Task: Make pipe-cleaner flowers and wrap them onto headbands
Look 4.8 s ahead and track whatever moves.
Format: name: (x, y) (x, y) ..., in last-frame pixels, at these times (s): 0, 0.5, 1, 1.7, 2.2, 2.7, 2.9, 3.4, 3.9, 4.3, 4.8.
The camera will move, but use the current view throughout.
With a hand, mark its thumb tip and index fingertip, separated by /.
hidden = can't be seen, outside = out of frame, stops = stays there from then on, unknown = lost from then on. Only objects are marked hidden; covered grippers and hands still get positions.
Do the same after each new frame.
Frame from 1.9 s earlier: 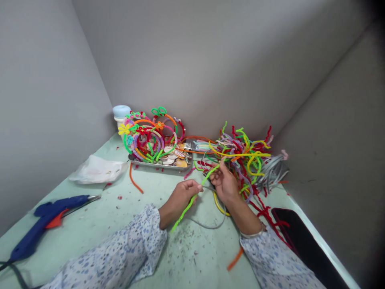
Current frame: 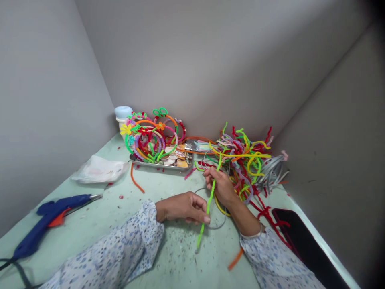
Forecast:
lime green pipe cleaner: (210, 201) (204, 189) (215, 169) (214, 159) (224, 154) (239, 138) (208, 155) (234, 136) (252, 137) (272, 163) (273, 166)
thin gray headband: (213, 227) (213, 227) (213, 227) (213, 227) (214, 228) (211, 218) (208, 218) (203, 195) (202, 197) (199, 205) (203, 209)
left hand: (212, 224)/(204, 222) (209, 206)/(204, 206) (212, 208)/(209, 211) (206, 188)/(205, 195) (198, 204)/(189, 204) (201, 182)/(202, 187) (195, 177)/(197, 175) (192, 168)/(192, 168) (196, 168)/(196, 169) (202, 174)/(201, 171) (203, 173)/(204, 166)
right hand: (212, 168)/(205, 175) (201, 179)/(197, 185) (214, 167)/(209, 173) (202, 179)/(201, 184) (210, 168)/(206, 172) (209, 166)/(212, 177) (206, 169)/(203, 176) (210, 163)/(207, 173) (221, 156)/(214, 161) (219, 157)/(215, 160) (217, 160)/(213, 162)

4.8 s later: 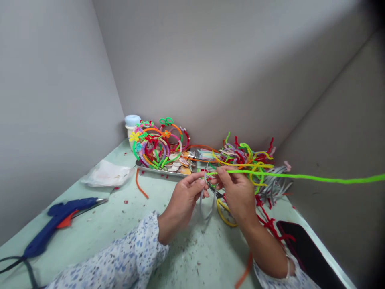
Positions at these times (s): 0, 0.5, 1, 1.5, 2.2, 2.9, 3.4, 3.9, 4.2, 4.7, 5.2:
lime green pipe cleaner: (274, 175) (274, 177) (272, 182) (271, 187) (269, 186) (252, 148) (216, 143) (210, 164) (211, 169) (215, 167) (226, 151)
thin gray headband: (207, 214) (205, 212) (198, 201) (203, 178) (202, 179) (204, 184) (208, 190) hidden hidden hidden (198, 191)
left hand: (207, 180)/(208, 173) (208, 181)/(208, 174) (205, 179)/(206, 173) (204, 180)/(205, 174) (203, 181)/(203, 178) (202, 188)/(206, 189) (204, 196)/(209, 201) (208, 197)/(214, 201) (208, 194)/(212, 197) (203, 187)/(208, 188) (199, 177)/(198, 177)
right hand: (220, 167)/(216, 170) (220, 169)/(216, 171) (211, 173)/(211, 169) (208, 174)/(206, 175) (208, 177)/(204, 180) (209, 182)/(212, 191) (210, 187)/(213, 195) (213, 188)/(216, 194) (213, 187)/(218, 192) (211, 186)/(216, 192) (206, 178)/(211, 187)

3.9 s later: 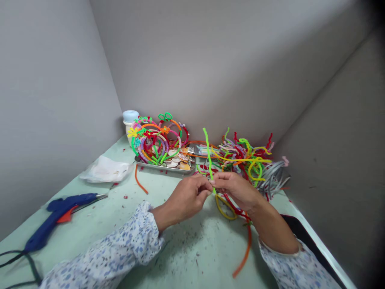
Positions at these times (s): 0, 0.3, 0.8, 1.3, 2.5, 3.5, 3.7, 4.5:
lime green pipe cleaner: (209, 159) (211, 164) (214, 162) (226, 146) (255, 161) (226, 155) (221, 156) (216, 164)
left hand: (207, 191)/(213, 195) (207, 189)/(211, 191) (203, 182)/(208, 183) (198, 172)/(197, 172) (199, 178)/(201, 176) (207, 186)/(210, 189) (207, 185)/(209, 182) (204, 180)/(206, 179)
right hand: (212, 182)/(215, 189) (213, 182)/(217, 187) (210, 181)/(215, 186) (206, 173)/(211, 182) (204, 181)/(205, 188) (211, 178)/(220, 187) (211, 179)/(219, 186) (211, 180)/(213, 185)

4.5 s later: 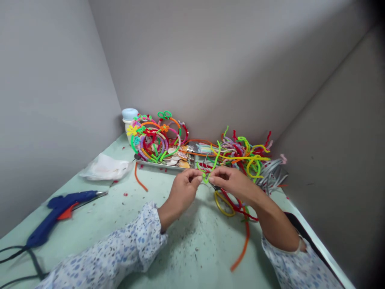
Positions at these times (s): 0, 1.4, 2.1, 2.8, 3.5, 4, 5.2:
lime green pipe cleaner: (215, 162) (212, 190) (229, 209) (207, 171) (195, 180) (205, 170) (174, 185)
left hand: (203, 178)/(205, 177) (199, 173)/(203, 173) (207, 182)/(213, 185) (202, 164)/(199, 166) (201, 173)/(201, 174) (201, 175)/(200, 174) (206, 177)/(206, 176)
right hand: (210, 178)/(211, 182) (208, 179)/(211, 187) (212, 174)/(216, 183) (201, 177)/(201, 172) (204, 178)/(202, 175) (205, 177)/(203, 174) (208, 180)/(206, 177)

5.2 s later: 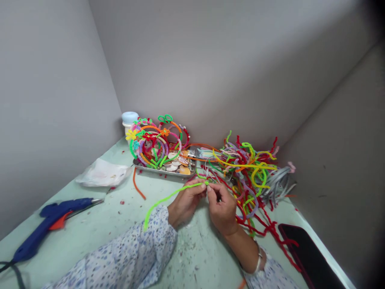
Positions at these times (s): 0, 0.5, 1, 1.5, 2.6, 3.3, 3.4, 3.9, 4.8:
lime green pipe cleaner: (173, 194) (185, 206) (205, 217) (191, 222) (179, 217) (176, 219) (174, 221) (205, 179) (192, 187)
thin gray headband: (206, 172) (209, 169) (208, 167) (209, 169) (209, 170) (209, 170) (209, 170) (209, 170) (218, 176)
left hand: (207, 187)/(207, 186) (209, 186)/(210, 181) (208, 182)/(207, 179) (210, 183)/(211, 179) (210, 177)/(207, 188) (206, 178)/(205, 188) (205, 179)/(204, 188) (205, 178)/(204, 187) (199, 169)/(197, 177)
right hand: (210, 190)/(208, 187) (214, 185)/(212, 180) (213, 185)/(209, 179) (214, 185)/(212, 182) (214, 185)/(211, 183) (211, 188)/(209, 184) (211, 188)/(208, 185) (211, 187)/(208, 185) (204, 199)/(202, 193)

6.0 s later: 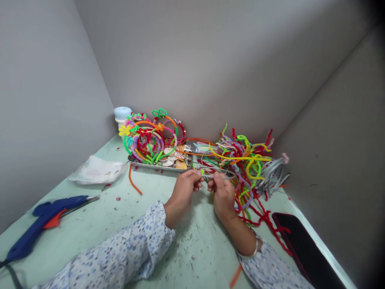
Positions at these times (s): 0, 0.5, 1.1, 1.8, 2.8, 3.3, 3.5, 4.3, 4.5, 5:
lime green pipe cleaner: (202, 173) (199, 172) (201, 170) (192, 171) (181, 175) (196, 169) (200, 168) (195, 160) (199, 162) (200, 164)
thin gray headband: (224, 172) (223, 172) (220, 169) (219, 170) (214, 171) (210, 168) (205, 160) (205, 173) (206, 177) (206, 178)
left hand: (203, 175)/(203, 176) (204, 175)/(204, 177) (205, 176)/(205, 176) (206, 178)/(206, 178) (196, 178)/(198, 178) (206, 190)/(211, 192) (203, 185)/(207, 187) (197, 174)/(195, 174) (201, 178)/(200, 177) (202, 179)/(201, 178)
right hand: (217, 173)/(212, 183) (217, 173)/(212, 183) (217, 172)/(212, 181) (217, 172)/(213, 179) (204, 187)/(209, 201) (212, 174)/(212, 164) (212, 171)/(210, 162) (212, 174)/(207, 174) (212, 172)/(208, 176) (213, 173)/(208, 182)

